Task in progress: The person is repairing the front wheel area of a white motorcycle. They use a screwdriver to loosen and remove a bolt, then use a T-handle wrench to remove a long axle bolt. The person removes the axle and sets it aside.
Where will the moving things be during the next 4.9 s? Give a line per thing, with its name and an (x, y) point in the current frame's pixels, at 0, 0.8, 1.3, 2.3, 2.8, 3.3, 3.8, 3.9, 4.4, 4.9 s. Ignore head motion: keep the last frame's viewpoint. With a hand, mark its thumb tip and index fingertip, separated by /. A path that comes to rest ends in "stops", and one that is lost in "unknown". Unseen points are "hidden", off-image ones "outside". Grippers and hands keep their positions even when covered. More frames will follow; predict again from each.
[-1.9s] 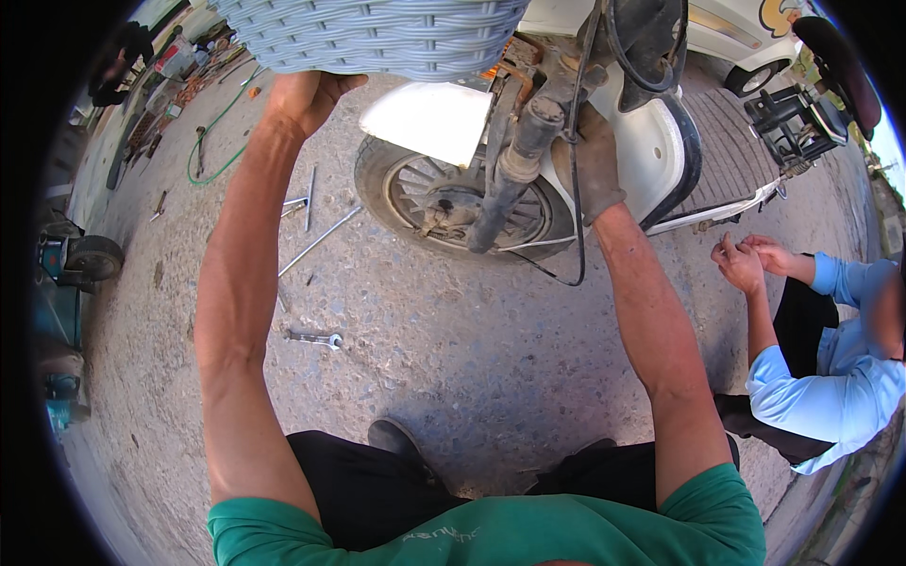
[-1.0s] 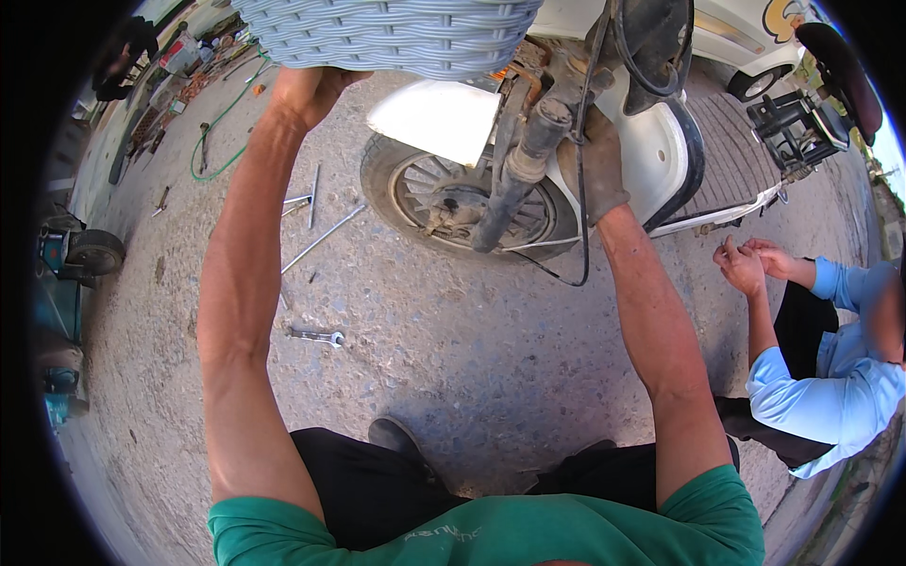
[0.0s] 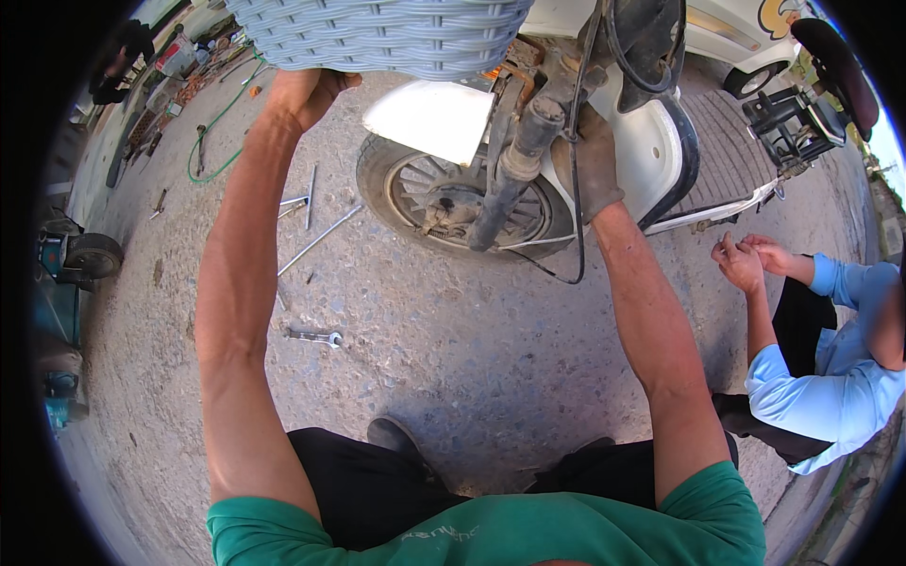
yellow-handled screwdriver: hidden hidden hidden hidden hidden hidden hidden (354, 60) (322, 50) (318, 45)
left hand: (331, 33)/(347, 44) (344, 36)/(358, 51) (339, 30)/(357, 37) (340, 33)/(355, 35) (341, 32)/(352, 42) (344, 38)/(347, 53) (328, 46)/(330, 60) (326, 45)/(330, 60) (309, 28)/(325, 45) (308, 25)/(327, 37)
right hand: (548, 131)/(546, 117) (547, 132)/(545, 117) (544, 132)/(544, 117) (550, 120)/(554, 116) (551, 117)/(556, 116) (550, 117)/(552, 115) (533, 114)/(530, 109) (526, 112)/(525, 104) (516, 107)/(521, 94) (515, 103)/(521, 89)

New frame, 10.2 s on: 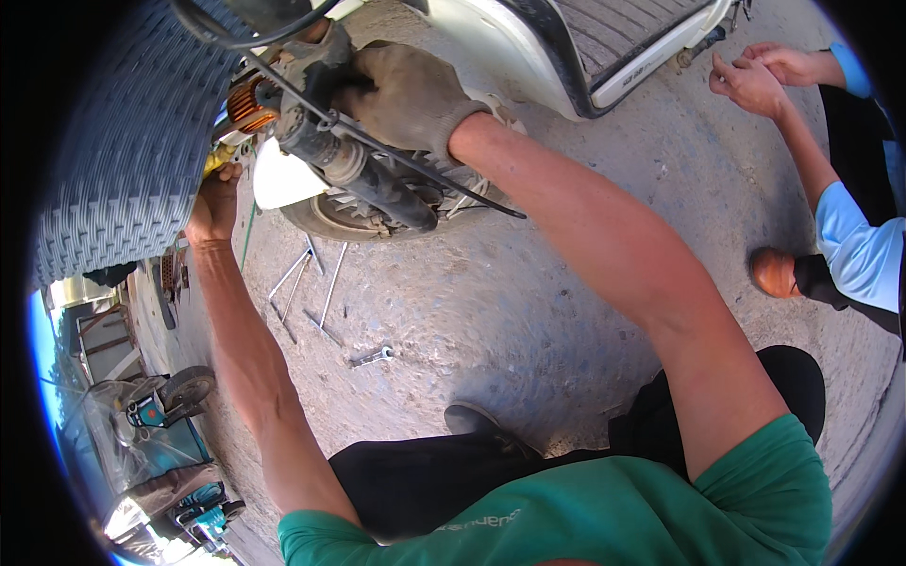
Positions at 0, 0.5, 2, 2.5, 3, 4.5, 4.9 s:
yellow-handled screwdriver: (218, 158) hidden hidden (234, 158) (306, 302) (384, 363) (434, 367)
long T-handle socket wrench: (333, 287) (333, 287) (333, 287) (333, 287) (333, 287) (365, 317) (402, 316)
left hand: (183, 166)/(209, 152) (204, 155)/(220, 156) (202, 151)/(211, 124) (202, 162)/(221, 138) (294, 262)/(297, 256) (402, 334)/(403, 332) (469, 344)/(471, 330)
right hand: (340, 98)/(346, 82) (374, 81)/(377, 73) (397, 69)/(388, 53) (399, 64)/(386, 52) (409, 58)/(396, 46) (475, 118)/(461, 97) (631, 330)/(574, 289)

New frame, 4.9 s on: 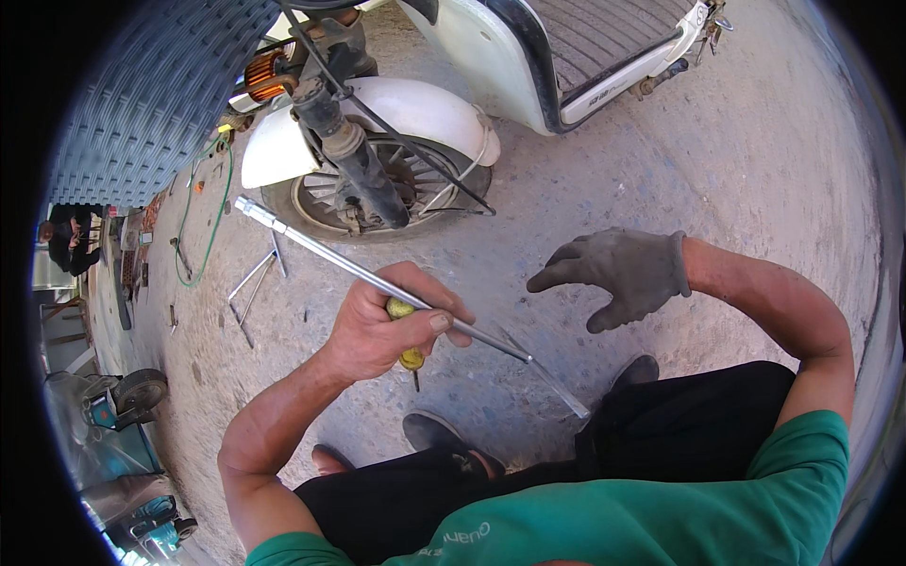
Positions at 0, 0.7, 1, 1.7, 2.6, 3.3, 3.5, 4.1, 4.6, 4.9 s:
yellow-handled screwdriver: (408, 344) (515, 227) (446, 228) (397, 244) (400, 244) (405, 230) (430, 226) (520, 292) (565, 308) (522, 277)
long T-handle socket wrench: (382, 284) (531, 126) (527, 135) (497, 96) (491, 75) (516, 108) (575, 195) (584, 236) (601, 242) (614, 236)
left hand: (443, 321)/(445, 308) (562, 152)/(550, 158) (495, 236)/(483, 227) (446, 236)/(436, 231) (446, 237)/(437, 233) (450, 230)/(441, 223) (470, 223)/(459, 196) (562, 303)/(576, 255) (603, 327)/(629, 275) (558, 298)/(568, 248)
right hand: (593, 320)/(539, 281) (619, 201)/(596, 193) (622, 176)/(603, 170) (596, 126)/(576, 132) (602, 103)/(585, 91) (624, 134)/(604, 147) (660, 175)/(656, 197) (626, 208)/(637, 230) (608, 214)/(623, 230) (637, 195)/(649, 215)

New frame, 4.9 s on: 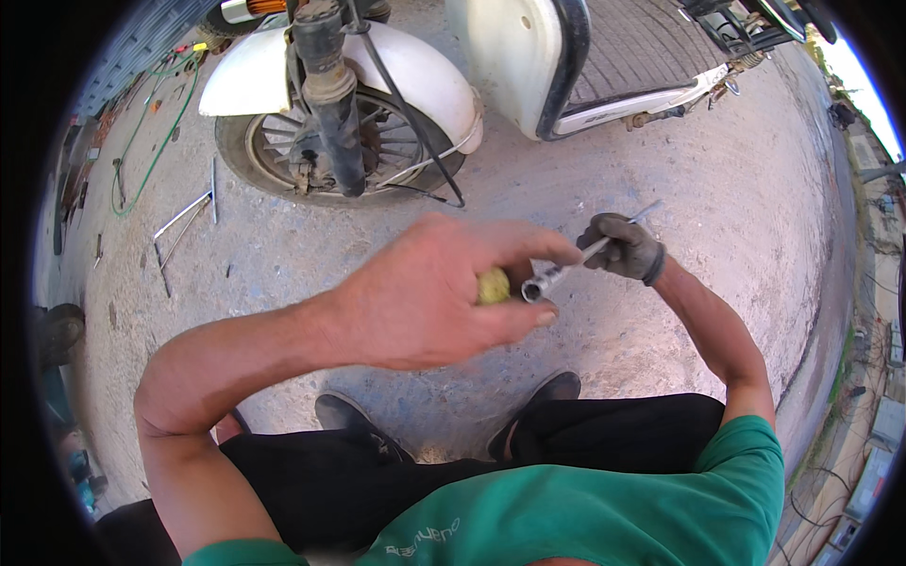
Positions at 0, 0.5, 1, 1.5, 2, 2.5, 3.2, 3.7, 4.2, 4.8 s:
yellow-handled screwdriver: (491, 286) (362, 276) (355, 274) (345, 274) (348, 273) (345, 270) (333, 265) (348, 263) (351, 268) (341, 268)
long T-handle socket wrench: (580, 259) (564, 201) (564, 197) (689, 262) (686, 286) (641, 269) (657, 245) (673, 233) (652, 228) (673, 207)
left hand: (528, 316)/(545, 265) (397, 287)/(399, 277) (386, 286)/(388, 273) (374, 283)/(376, 276) (376, 282)/(378, 275) (372, 278)/(374, 273) (366, 277)/(366, 271) (378, 270)/(380, 263) (380, 277)/(380, 270) (372, 278)/(372, 271)
right hand: (604, 221)/(609, 242) (636, 227)/(634, 246) (639, 236)/(637, 252) (653, 323)/(652, 320) (667, 304)/(665, 299) (644, 320)/(640, 319) (666, 313)/(652, 315) (746, 250)/(741, 246) (718, 210)/(718, 211) (725, 210)/(720, 213)

